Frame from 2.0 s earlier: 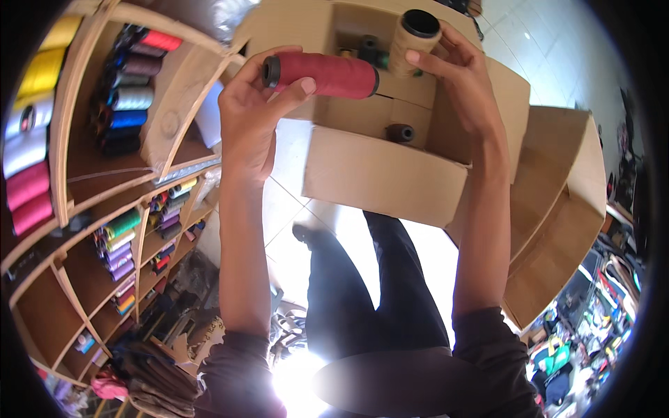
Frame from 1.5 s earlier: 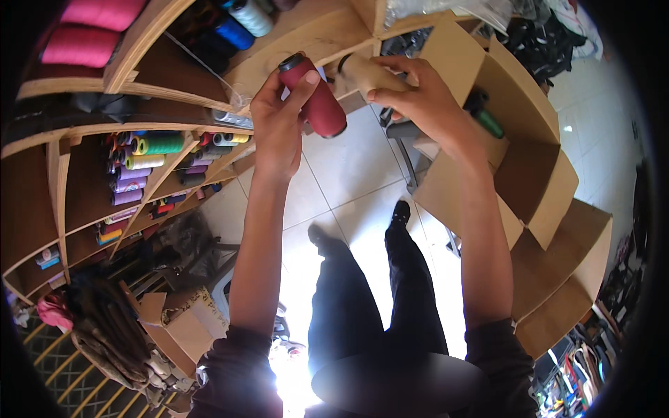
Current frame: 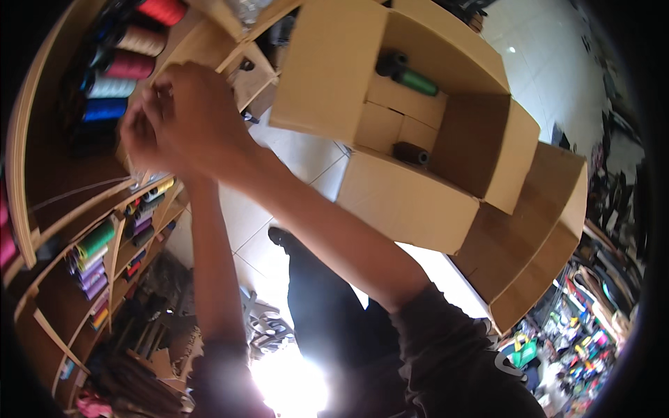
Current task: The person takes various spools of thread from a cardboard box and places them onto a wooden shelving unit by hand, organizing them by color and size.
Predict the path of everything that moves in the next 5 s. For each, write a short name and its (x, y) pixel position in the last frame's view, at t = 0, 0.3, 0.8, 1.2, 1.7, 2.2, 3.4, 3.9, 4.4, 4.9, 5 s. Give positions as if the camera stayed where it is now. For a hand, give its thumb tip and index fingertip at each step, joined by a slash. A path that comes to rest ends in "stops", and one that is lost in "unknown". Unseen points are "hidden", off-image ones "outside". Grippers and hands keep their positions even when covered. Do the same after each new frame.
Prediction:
navy thread spool: (390, 64) (390, 64) (387, 58) (415, 74) (176, 100) (162, 38) (151, 41) stops
green thread spool: (416, 82) (416, 82) (401, 79) (447, 88) (223, 68) (181, 22) hidden hidden (164, 26) stops
mustard thread spool: (368, 71) (368, 71) (368, 71) (368, 71) (368, 71) (368, 71) (368, 71) (363, 70) (392, 71) (132, 164) (113, 158)
brown thread spool: (411, 154) (411, 154) (411, 154) (411, 154) (411, 154) hidden (403, 150) (388, 127) (413, 89) (153, 137) (133, 133)
left hand: (150, 95)/(144, 97) (407, 120)/(396, 102) (390, 75)/(375, 62) (417, 86)/(401, 66) (218, 106)/(185, 95) (177, 45)/(160, 51) (379, 98)/(368, 85) (354, 86)/(340, 68) (399, 95)/(373, 56) (165, 149)/(135, 147) (142, 147)/(117, 150)
right hand: (150, 104)/(161, 98) (439, 103)/(433, 95) (407, 75)/(406, 86) (431, 86)/(442, 80) (221, 93)/(225, 48) (186, 38)/(186, 22) (404, 143)/(410, 141) (387, 133)/(390, 121) (409, 98)/(408, 79) (163, 153)/(163, 117) (143, 148)/(143, 114)

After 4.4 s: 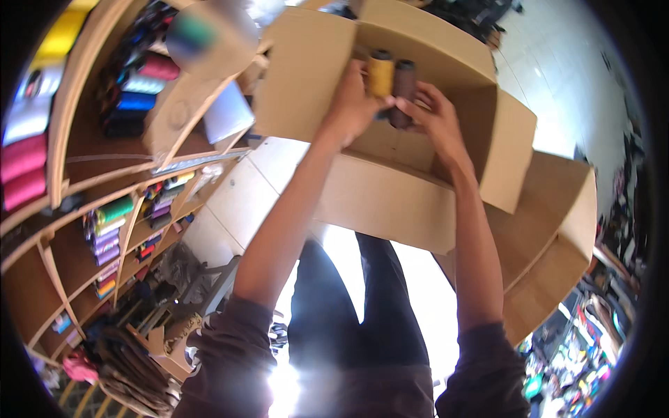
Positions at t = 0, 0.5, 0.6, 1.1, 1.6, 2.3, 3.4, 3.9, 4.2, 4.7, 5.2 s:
mustard thread spool: (380, 77) (150, 149) (138, 143) (131, 133) stops
brown thread spool: (402, 94) (177, 122) (164, 119) (141, 112) (137, 115) stops
cream thread spool: hidden hidden hidden hidden hidden (559, 276) (504, 202) (518, 217) (550, 246) (443, 303) (155, 133)
plastic-wrapped cream thread spool: hidden hidden hidden hidden hidden (569, 276) (514, 190) (511, 196) (540, 225) (502, 299) (180, 100)
left hand: (393, 101)/(372, 67) (189, 134)/(165, 130) (171, 132)/(150, 131) (152, 123)/(152, 129) (176, 175)/(172, 171) (421, 365)/(419, 360) (498, 192)/(504, 186) (509, 224)/(514, 207) (542, 248)/(541, 223) (437, 312)/(428, 243) (168, 129)/(147, 132)
right hand: (400, 103)/(406, 87) (186, 137)/(191, 108) (172, 132)/(175, 105) (156, 114)/(156, 89) (184, 161)/(179, 151) (450, 370)/(457, 367) (515, 204)/(527, 193) (506, 204)/(513, 201) (534, 232)/(533, 228) (497, 318)/(502, 277) (162, 131)/(171, 101)

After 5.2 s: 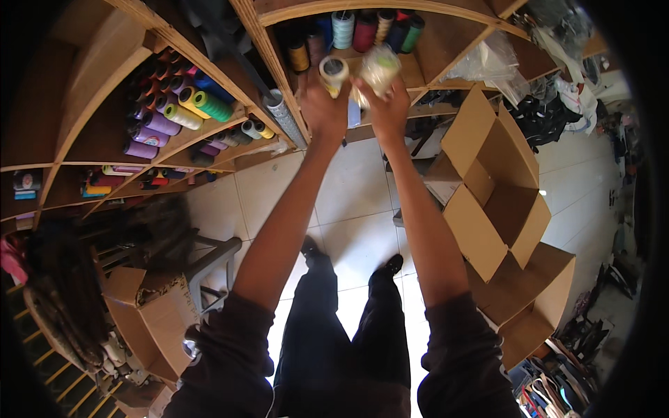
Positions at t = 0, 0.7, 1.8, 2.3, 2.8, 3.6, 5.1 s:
cream thread spool: (334, 77) (326, 62) (329, 49) stops
plastic-wrapped cream thread spool: (377, 74) (352, 55) (352, 44) stops
yellow thread spool: (487, 293) (487, 293) (487, 293) (487, 293) (487, 293) hidden (358, 178)
plastic-wrapped dark thread spool: (476, 309) (476, 309) (476, 309) (476, 309) (476, 309) (449, 292) (398, 181)
left hand: (353, 84)/(328, 70) (338, 74)/(312, 59) (323, 216)/(316, 217) (369, 303)/(369, 299) (495, 348)/(492, 344) (463, 280)/(467, 270) (365, 190)/(340, 153)
right hand: (360, 83)/(375, 70) (340, 71)/(358, 52) (358, 220)/(363, 205) (445, 354)/(448, 347) (483, 349)/(483, 343) (455, 289)/(451, 293) (385, 198)/(399, 168)

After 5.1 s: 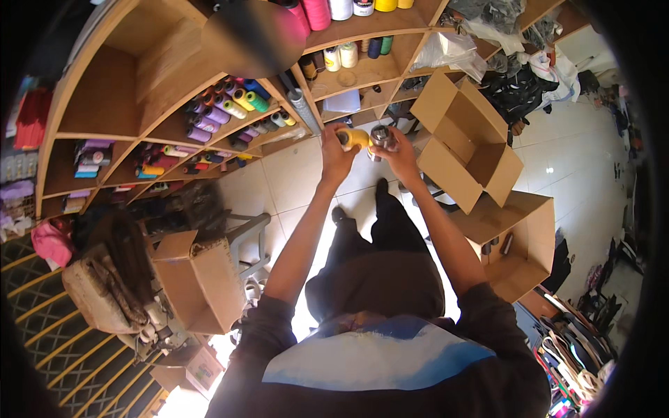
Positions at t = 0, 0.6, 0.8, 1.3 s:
yellow thread spool: (353, 138) (363, 63) (359, 59) (361, 52)
plastic-wrapped dark thread spool: (382, 140) (379, 60) stops
left hand: (359, 146)/(342, 124) (370, 66)/(359, 54) (366, 62)/(356, 50) (365, 63)/(353, 54)
right hand: (372, 150)/(380, 131) (372, 67)/(380, 53) (370, 60)/(382, 47) (369, 67)/(381, 60)

